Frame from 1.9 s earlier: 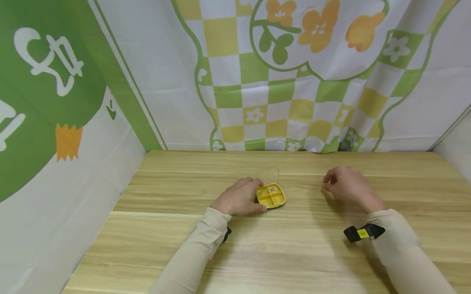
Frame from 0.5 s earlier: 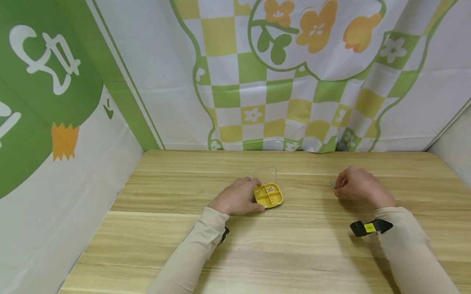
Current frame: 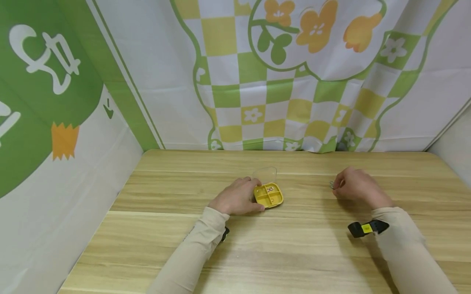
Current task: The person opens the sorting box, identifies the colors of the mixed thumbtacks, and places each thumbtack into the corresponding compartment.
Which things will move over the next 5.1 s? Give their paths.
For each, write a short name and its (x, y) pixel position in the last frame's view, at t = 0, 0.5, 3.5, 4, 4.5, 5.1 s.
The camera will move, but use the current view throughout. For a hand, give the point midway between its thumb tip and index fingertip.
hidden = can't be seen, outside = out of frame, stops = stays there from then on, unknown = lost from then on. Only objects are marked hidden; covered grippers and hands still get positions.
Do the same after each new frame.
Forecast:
right hand: (325, 190) (326, 190) (298, 184) (290, 186) (283, 188) (276, 190)

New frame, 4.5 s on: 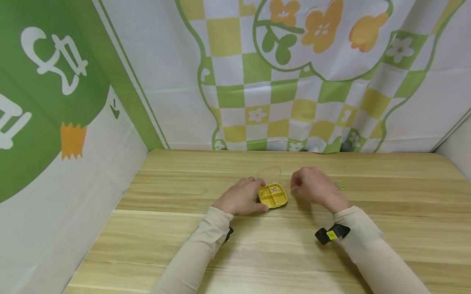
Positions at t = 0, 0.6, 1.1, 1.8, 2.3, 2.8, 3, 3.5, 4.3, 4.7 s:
orange thumbtack: hidden (285, 191) (282, 194) hidden hidden hidden hidden hidden (278, 198) (278, 198)
right hand: (287, 188) (280, 190) (275, 193) (273, 196) (273, 196) (272, 196) (271, 196) (272, 195) (286, 185) (296, 179)

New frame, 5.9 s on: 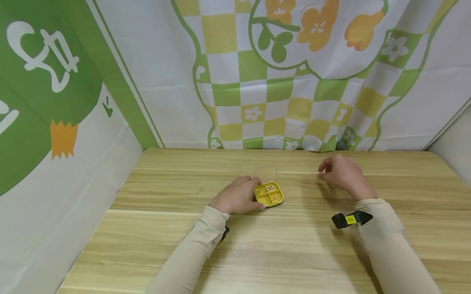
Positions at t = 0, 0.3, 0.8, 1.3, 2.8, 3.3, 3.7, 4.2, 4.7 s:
right hand: (310, 172) (311, 173) (316, 176) (322, 177) stops

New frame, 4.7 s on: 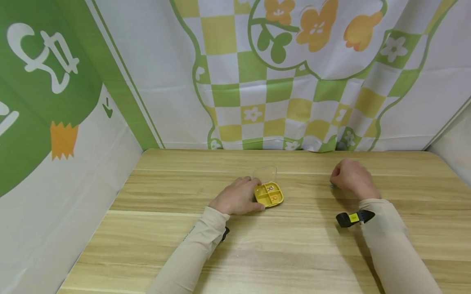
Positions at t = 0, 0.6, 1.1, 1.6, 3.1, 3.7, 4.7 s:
right hand: (325, 179) (324, 177) (319, 174) (316, 174) (304, 176) (296, 177) (283, 181)

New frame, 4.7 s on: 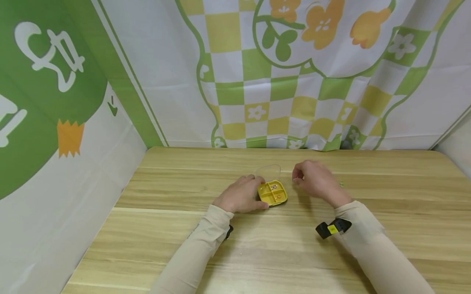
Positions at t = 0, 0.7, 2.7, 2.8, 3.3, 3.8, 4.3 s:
blue thumbtack: hidden (286, 182) hidden (267, 189) stops

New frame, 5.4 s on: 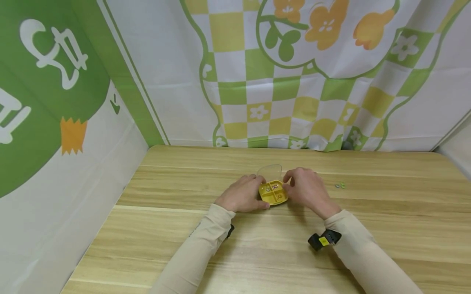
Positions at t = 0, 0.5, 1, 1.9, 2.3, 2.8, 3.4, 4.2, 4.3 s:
right hand: (277, 183) (286, 179) (294, 178) (318, 175) (324, 178) (327, 181) (329, 184) stops

